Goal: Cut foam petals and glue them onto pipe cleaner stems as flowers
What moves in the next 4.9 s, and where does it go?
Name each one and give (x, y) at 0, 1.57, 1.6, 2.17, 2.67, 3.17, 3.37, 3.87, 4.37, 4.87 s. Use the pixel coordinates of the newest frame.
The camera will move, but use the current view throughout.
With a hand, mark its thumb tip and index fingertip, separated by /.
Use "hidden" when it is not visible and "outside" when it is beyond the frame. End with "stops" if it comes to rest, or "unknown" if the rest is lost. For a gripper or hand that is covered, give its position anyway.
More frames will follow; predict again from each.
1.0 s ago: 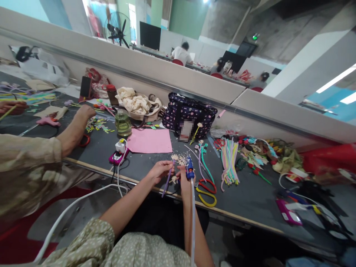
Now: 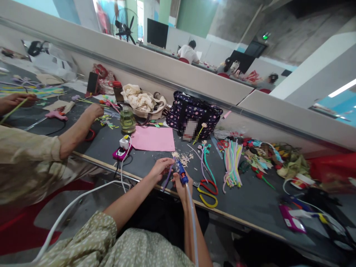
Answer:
blue hot glue gun: (182, 174) (200, 168) (200, 168) (191, 161) (198, 163) (198, 162) (192, 164) (167, 165) (158, 167) (159, 167)
foam flower with purple stem: (170, 171) (167, 167) (167, 167) (165, 168) (166, 167) (169, 170) (164, 167) (149, 165) (144, 165) (143, 165)
left hand: (175, 162)/(174, 161) (171, 159)/(169, 158) (170, 158)/(168, 158) (169, 159)/(168, 159) (170, 159)/(169, 159) (174, 162)/(173, 163) (169, 159)/(168, 159) (152, 154)/(150, 155) (146, 153)/(145, 155) (145, 153)/(143, 155)
right hand: (175, 173)/(175, 175) (191, 168)/(191, 170) (192, 167)/(193, 169) (187, 165)/(190, 163) (190, 163)/(191, 163) (189, 162)/(189, 162) (183, 166)/(185, 166) (164, 170)/(166, 168) (159, 174)/(160, 170) (159, 172)/(160, 168)

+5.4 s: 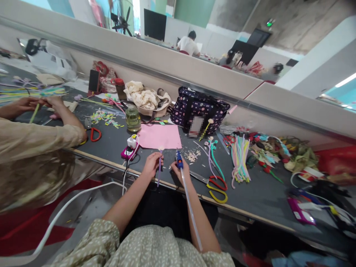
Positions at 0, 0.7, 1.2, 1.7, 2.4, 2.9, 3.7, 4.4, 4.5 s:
blue hot glue gun: (180, 161) (184, 159) (201, 162) (198, 159) (194, 159) (191, 161) (206, 167) (188, 173) (188, 173)
foam flower with purple stem: (160, 164) (162, 164) (174, 167) (176, 167) (178, 166) (178, 166) (176, 165) (177, 168) (177, 168)
left hand: (162, 154)/(161, 155) (165, 154)/(164, 155) (179, 158)/(176, 159) (181, 164)/(180, 164) (182, 165)/(181, 165) (181, 165)/(181, 165) (181, 159)/(179, 159) stops
right hand: (172, 165)/(173, 163) (174, 160)/(175, 161) (189, 160)/(188, 159) (192, 160)/(192, 158) (191, 163)/(190, 162) (192, 166)/(190, 164) (197, 164)/(196, 162) (181, 175)/(183, 175) (180, 174)/(183, 174)

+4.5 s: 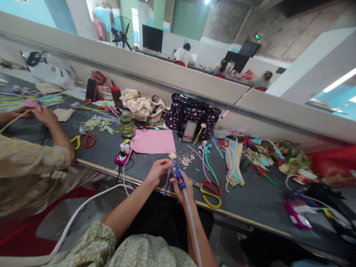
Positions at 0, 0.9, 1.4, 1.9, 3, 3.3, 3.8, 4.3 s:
blue hot glue gun: (179, 177) (179, 178) (180, 174) (199, 165) (187, 163) (185, 164) (183, 165) (198, 164)
right hand: (172, 178)/(175, 179) (171, 178)/(175, 179) (175, 175)/(179, 177) (192, 166)/(194, 167) (185, 169)/(189, 165) (184, 170)/(188, 165) (184, 171)/(186, 165) (188, 164)/(189, 163)

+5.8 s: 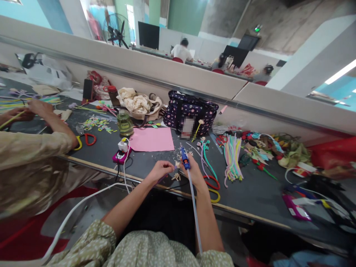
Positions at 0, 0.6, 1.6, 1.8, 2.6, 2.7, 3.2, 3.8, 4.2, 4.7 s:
blue hot glue gun: (185, 159) (197, 166) (179, 173) (180, 174) (179, 173) (179, 172) (179, 171) (189, 156) (187, 154) (194, 154)
foam flower with purple stem: (170, 171) (165, 166) (166, 167) (167, 168) (167, 166) (167, 166) (165, 166) (162, 165) (162, 165) (165, 169)
left hand: (175, 169)/(174, 170) (169, 158)/(170, 160) (171, 159)/(170, 162) (171, 159)/(170, 161) (171, 158)/(170, 161) (171, 158)/(170, 160) (169, 157)/(168, 159) (167, 158)/(165, 157) (167, 158)/(166, 158) (172, 160)/(171, 161)
right hand: (181, 164)/(182, 160) (189, 166)/(189, 165) (173, 175)/(175, 176) (174, 175)/(175, 175) (174, 174)/(176, 175) (174, 174)/(176, 175) (175, 172)/(177, 174) (187, 161)/(189, 160) (185, 160)/(188, 159) (187, 157)/(189, 158)

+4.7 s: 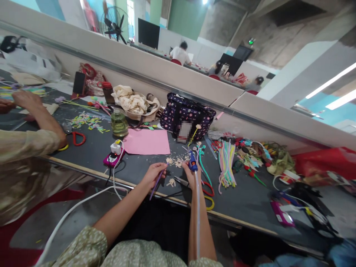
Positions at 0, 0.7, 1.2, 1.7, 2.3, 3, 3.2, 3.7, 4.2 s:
blue hot glue gun: (193, 162) (182, 163) (180, 164) (179, 165) (188, 165) (150, 146) stops
foam flower with purple stem: (161, 175) (163, 178) (162, 179) (162, 179) (162, 163) (135, 151) (145, 146) (168, 132) (177, 138)
left hand: (168, 165)/(167, 166) (172, 170)/(170, 172) (172, 170)/(171, 171) (172, 170)/(170, 171) (165, 161)/(164, 162) (140, 148)/(139, 146) (145, 142)/(144, 142) (172, 131)/(171, 132) (178, 135)/(177, 137)
right hand: (184, 163)/(185, 164) (179, 168)/(180, 167) (180, 170)/(179, 168) (178, 170)/(178, 169) (184, 168)/(187, 165) (148, 151)/(151, 147) (152, 149)/(156, 145) (196, 140)/(195, 141) (192, 134)/(191, 137)

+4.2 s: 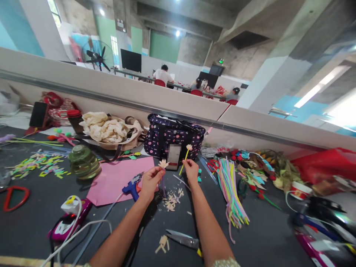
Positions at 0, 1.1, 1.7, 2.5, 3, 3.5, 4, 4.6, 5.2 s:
foam flower with purple stem: (164, 174) (173, 183) (177, 185) (164, 174) (161, 174) (166, 180) (173, 182) (166, 178) (164, 179)
foam flower with yellow stem: (185, 159) (183, 175) (187, 178) (191, 172) (180, 173) (176, 173) (179, 172) (170, 168) (169, 167)
left hand: (164, 171)/(163, 172) (172, 184)/(174, 182) (175, 189)/(176, 189) (167, 177)/(166, 176) (163, 174)/(167, 174) (169, 180)/(169, 178) (172, 185)/(171, 183) (167, 180)/(166, 177) (167, 179)/(166, 176)
right hand: (184, 161)/(183, 164) (174, 187)/(174, 188) (177, 187)/(179, 189) (190, 171)/(191, 174) (180, 176)/(181, 177) (172, 181)/(172, 181) (174, 182)/(175, 183) (203, 191)/(201, 192) (198, 194)/(197, 194)

